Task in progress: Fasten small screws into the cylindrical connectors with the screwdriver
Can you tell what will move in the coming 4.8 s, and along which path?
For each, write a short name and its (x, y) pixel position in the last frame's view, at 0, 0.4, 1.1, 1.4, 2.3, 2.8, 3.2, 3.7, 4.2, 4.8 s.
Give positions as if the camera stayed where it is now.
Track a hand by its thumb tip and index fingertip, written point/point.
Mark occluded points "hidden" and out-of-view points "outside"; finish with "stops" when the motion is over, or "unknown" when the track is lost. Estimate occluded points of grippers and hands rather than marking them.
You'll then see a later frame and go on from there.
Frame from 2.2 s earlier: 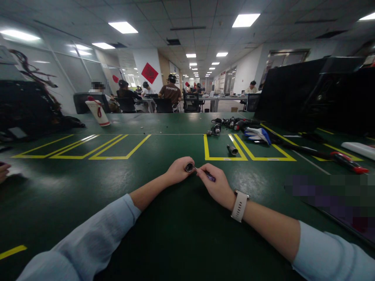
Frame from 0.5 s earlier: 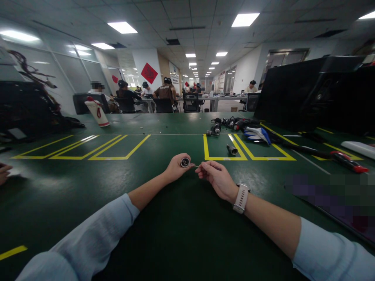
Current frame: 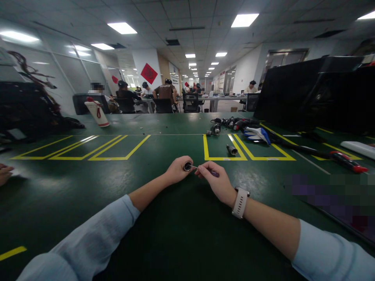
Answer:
purple-handled screwdriver: (207, 171) (206, 172) (201, 168) (202, 170) (213, 168) (216, 168) (215, 168) (217, 161) (234, 204) (231, 213)
cylindrical metal connector: (187, 166) (188, 168) (187, 165) (188, 167) (190, 168) (192, 193) (197, 198) (194, 194) (199, 197) (202, 196)
left hand: (194, 168)/(191, 168) (195, 170)/(192, 170) (195, 169)/(191, 168) (195, 170)/(192, 169) (197, 170)/(195, 173) (213, 225)/(210, 225) (219, 243)/(214, 235) (223, 251)/(217, 225) (198, 205)/(206, 195) (201, 203)/(208, 195)
right hand: (200, 168)/(198, 172) (199, 169)/(198, 176) (203, 165)/(201, 171) (202, 165)/(201, 171) (215, 161)/(215, 166) (220, 159)/(222, 166) (219, 159)/(221, 166) (221, 157)/(219, 160) (221, 182)/(233, 205) (214, 197)/(227, 223)

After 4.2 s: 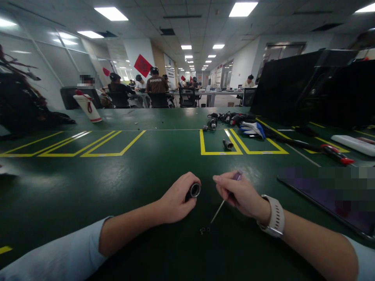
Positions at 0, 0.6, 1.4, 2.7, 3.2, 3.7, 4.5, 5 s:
purple-handled screwdriver: (227, 196) (224, 205) (227, 191) (223, 204) (225, 201) (230, 194) (224, 203) (222, 204)
cylindrical metal connector: (194, 190) (196, 190) (195, 184) (194, 186) (194, 182) (195, 182) (195, 185) (195, 186)
left hand: (192, 198)/(200, 189) (195, 197)/(203, 188) (197, 192)/(200, 175) (198, 187)/(200, 178) (197, 186)/(198, 174) (197, 185)/(198, 173) (197, 183)/(200, 177) (199, 185)/(200, 177)
right hand: (215, 175)/(226, 197) (207, 190)/(220, 214) (217, 180)/(217, 196) (208, 188)/(219, 212) (208, 190)/(218, 212) (220, 183)/(218, 197) (212, 197)/(212, 207) (205, 192)/(217, 215)

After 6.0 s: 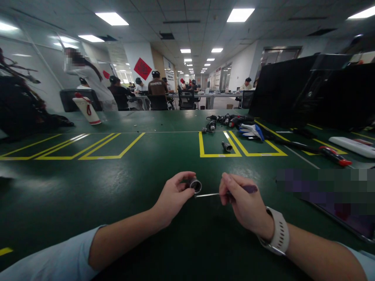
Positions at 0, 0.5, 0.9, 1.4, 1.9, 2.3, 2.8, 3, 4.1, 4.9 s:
purple-handled screwdriver: (229, 192) (227, 199) (224, 203) (221, 186) (194, 154) (192, 155) (194, 159) (190, 159) stops
cylindrical metal connector: (196, 186) (197, 188) (196, 190) (183, 170) (172, 151) (177, 154) (176, 155) (177, 156) stops
left hand: (196, 190)/(196, 175) (198, 191)/(198, 180) (196, 189)/(199, 181) (185, 169)/(188, 164) (176, 155)/(175, 145) (183, 157)/(179, 153) (183, 158)/(179, 158) stops
right hand: (222, 177)/(221, 197) (214, 189)/(215, 204) (212, 194)/(211, 206) (214, 175)/(211, 190) (194, 150)/(195, 154) (197, 150)/(193, 154) (190, 155)/(186, 162) stops

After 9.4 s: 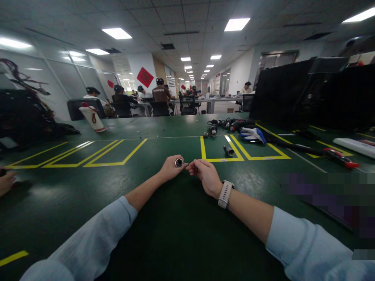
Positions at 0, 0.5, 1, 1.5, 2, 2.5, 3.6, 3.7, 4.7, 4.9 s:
purple-handled screwdriver: (191, 164) (191, 163) (191, 164) (193, 163) (194, 164) (195, 164) (197, 162) (197, 162) (227, 143) (225, 147)
cylindrical metal connector: (178, 162) (178, 162) (178, 162) (176, 162) (177, 163) (176, 162) (189, 163) (191, 164) (217, 153) (217, 153)
left hand: (188, 165)/(182, 166) (185, 164)/(181, 166) (187, 164)/(182, 166) (188, 164)/(182, 165) (190, 166)/(183, 166) (189, 166)/(182, 166) (189, 160)/(190, 166) (190, 160)/(191, 164) (194, 164)/(193, 156) unknown
right hand: (194, 160)/(191, 166) (194, 160)/(192, 164) (195, 160)/(192, 166) (198, 158)/(196, 164) (199, 158)/(196, 164) (200, 157)/(197, 164) (188, 167)/(187, 164) (188, 170)/(186, 163) (217, 154)/(218, 153) (221, 148)/(223, 147)

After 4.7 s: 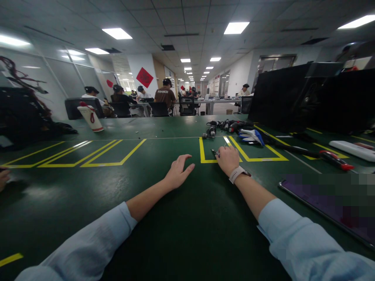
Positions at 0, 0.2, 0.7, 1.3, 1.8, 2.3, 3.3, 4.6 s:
purple-handled screwdriver: (226, 144) (224, 148) (230, 148) (199, 168) (195, 183) (198, 186) (207, 187) (207, 188)
cylindrical metal connector: (215, 154) (216, 154) (205, 154) stops
cylindrical metal connector: hidden hidden (229, 152) (192, 171) (186, 190) (189, 191) (177, 191) (173, 183)
right hand: (216, 155)/(217, 154) (220, 149)/(221, 149) (226, 153)/(229, 150) (191, 179)/(193, 172) (193, 199)/(190, 188) (199, 196)/(190, 189) (205, 175)/(204, 188) (202, 177)/(202, 189)

